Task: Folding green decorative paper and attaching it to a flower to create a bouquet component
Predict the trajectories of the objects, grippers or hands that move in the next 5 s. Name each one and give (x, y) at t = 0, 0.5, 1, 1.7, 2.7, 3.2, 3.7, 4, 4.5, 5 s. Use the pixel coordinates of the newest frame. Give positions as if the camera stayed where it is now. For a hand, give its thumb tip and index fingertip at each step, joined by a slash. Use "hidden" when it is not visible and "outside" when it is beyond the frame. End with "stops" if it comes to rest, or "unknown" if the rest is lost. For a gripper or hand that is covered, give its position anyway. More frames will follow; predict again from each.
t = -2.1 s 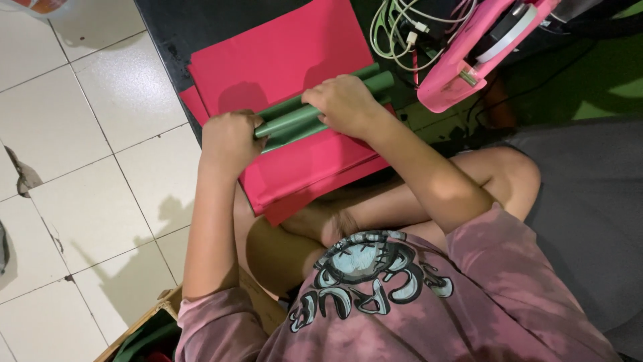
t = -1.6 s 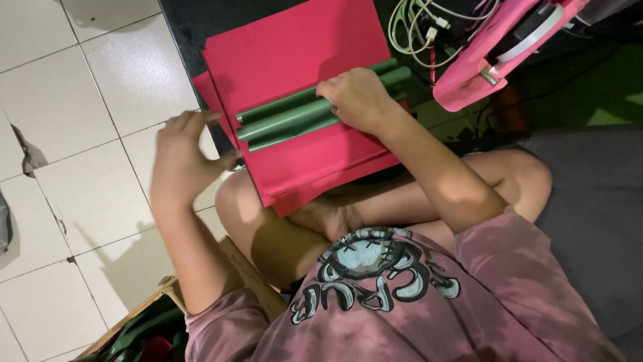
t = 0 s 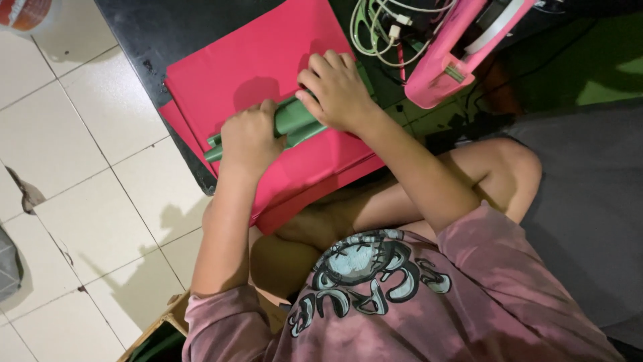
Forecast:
green wrapping paper with red lining: (291, 119) (289, 121) (291, 122) (295, 116) (313, 112) (314, 110) (314, 112) stops
left hand: (274, 134)/(268, 116) (290, 156)/(267, 124) (294, 166)/(262, 136) (235, 161)/(228, 164) (253, 172)/(245, 158) stops
right hand: (298, 92)/(304, 81) (302, 95)/(302, 80) (304, 95)/(305, 79) (266, 139)/(268, 138) (270, 165)/(279, 143) (268, 165)/(269, 141) (274, 169)/(273, 144) (269, 161)/(268, 149) (268, 170)/(273, 147) (265, 155)/(263, 146)

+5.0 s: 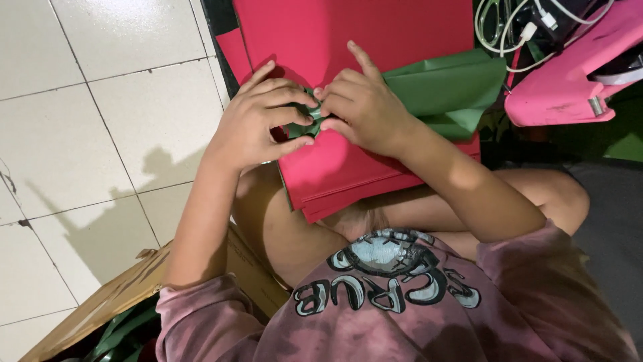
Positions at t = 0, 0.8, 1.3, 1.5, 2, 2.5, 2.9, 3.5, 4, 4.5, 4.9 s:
green wrapping paper with red lining: (400, 99) (405, 102) (405, 105) (407, 106) (405, 107) (403, 103) (401, 100) (391, 86) (394, 78) (394, 90) (393, 91)
left hand: (311, 141)/(306, 126) (323, 133)/(313, 120) (321, 136)/(309, 128) (317, 141)/(304, 132) (319, 145)/(304, 132) (318, 142)/(305, 131) (317, 138)/(304, 129) (296, 114)/(274, 63) (315, 121)/(314, 115) (314, 133)/(313, 123) (314, 133)/(308, 123)
right hand: (325, 123)/(329, 113) (328, 133)/(322, 108) (320, 134)/(326, 109) (323, 135)/(321, 103) (325, 140)/(325, 106) (326, 126)/(326, 111) (323, 110)/(321, 108) (323, 95)/(324, 107) (321, 106)/(321, 97) (325, 126)/(322, 96) (322, 127)/(314, 86)

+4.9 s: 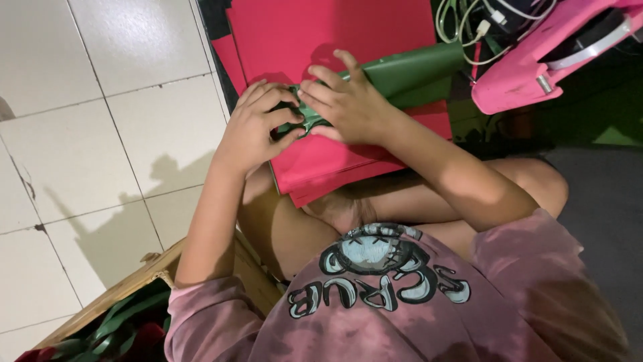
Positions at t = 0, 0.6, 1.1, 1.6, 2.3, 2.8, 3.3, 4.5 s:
green wrapping paper with red lining: (377, 88) (376, 90) (377, 89) (370, 83) (372, 151) (421, 194) (426, 224) (406, 153)
left hand: (301, 132)/(295, 123) (300, 133)/(293, 123) (298, 133)/(292, 124) (298, 127)/(290, 118) (340, 156)/(340, 148) (407, 205)/(404, 201) (399, 217)/(398, 211) (347, 167)/(350, 163)
right hand: (311, 128)/(301, 88) (315, 129)/(300, 102) (310, 119)/(309, 110) (306, 107)/(301, 107) (357, 130)/(367, 120) (400, 201)/(418, 198) (422, 233)/(421, 212) (390, 176)/(384, 165)

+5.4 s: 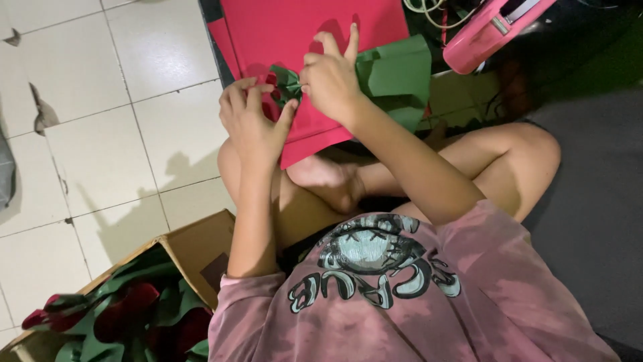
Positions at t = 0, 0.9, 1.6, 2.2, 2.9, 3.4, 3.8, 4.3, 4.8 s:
green wrapping paper with red lining: (364, 83) (364, 88) (365, 89) (364, 91) (366, 91) (365, 89) (364, 92) (364, 92) (350, 145)
left hand: (295, 104)/(272, 91) (286, 76)/(276, 92) (262, 87)/(258, 89) (275, 108)/(278, 102) (307, 114)/(287, 113) (281, 101)/(279, 106) (264, 60)/(263, 63) (255, 57)/(250, 53) (318, 150)/(313, 146)
right hand: (305, 83)/(306, 85) (304, 87)/(307, 89) (308, 86)/(309, 91) (310, 88)/(310, 92) (310, 87)/(311, 91) (307, 85)/(308, 90) (301, 87)/(306, 90) (304, 87)/(307, 88) (314, 138)/(324, 136)

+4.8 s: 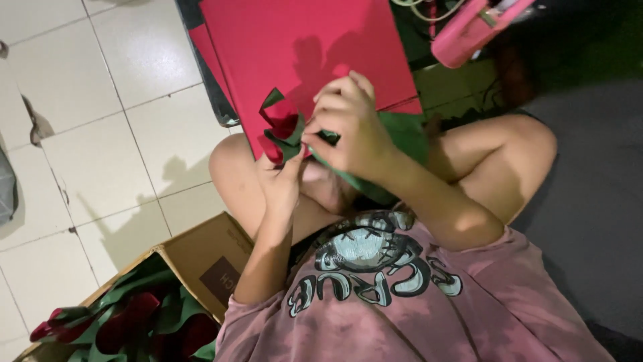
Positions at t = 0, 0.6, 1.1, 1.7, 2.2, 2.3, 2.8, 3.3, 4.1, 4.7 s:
green wrapping paper with red lining: (337, 143) (332, 158) (324, 154) (258, 137) (251, 144) (258, 148) (267, 148) (265, 144) (383, 155) (558, 180)
left hand: (306, 150)/(302, 146) (321, 149)/(304, 137) (298, 149)/(305, 146) (190, 156)/(192, 148) (172, 162)/(177, 155) (184, 163)/(187, 156) (200, 152)/(205, 147) (199, 148)/(205, 137) (376, 158)/(363, 151) outside
right hand: (298, 138)/(308, 135) (317, 157)/(328, 157) (312, 160)/(320, 153) (363, 179)/(370, 145) (358, 180)/(356, 180) (382, 146)/(358, 145) (383, 135)/(381, 153) (351, 180)/(372, 139) (390, 164)/(399, 154) (573, 171)/(622, 141)

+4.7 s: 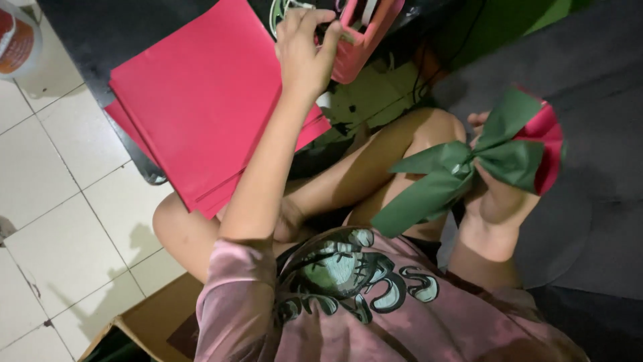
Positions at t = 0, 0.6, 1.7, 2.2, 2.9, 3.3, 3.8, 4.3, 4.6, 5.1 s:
green wrapping paper with red lining: (467, 166) (469, 166) (450, 186) (429, 180) (389, 177) (367, 196) (352, 189) (353, 203) (347, 198) (361, 193)
piece of clear tape: hidden hidden hidden (319, 37) (371, 188) (355, 190) hidden hidden hidden hidden
left hand: (337, 27)/(331, 17) (341, 39)/(338, 60) (314, 60)/(319, 59) (314, 40)/(307, 56) (362, 165)/(345, 180) (351, 179)/(338, 197) (340, 169)/(324, 189) (338, 176)/(325, 152) (340, 177)/(287, 126) (349, 178)/(334, 173)
right hand: (478, 156)/(503, 122) (477, 154)/(511, 115) (464, 169)/(491, 125) (445, 158)/(455, 123) (386, 144)/(396, 133) (354, 171)/(366, 159) (349, 175)/(354, 149) (337, 186)/(353, 184) (352, 176)/(352, 164) (352, 175)/(367, 165)

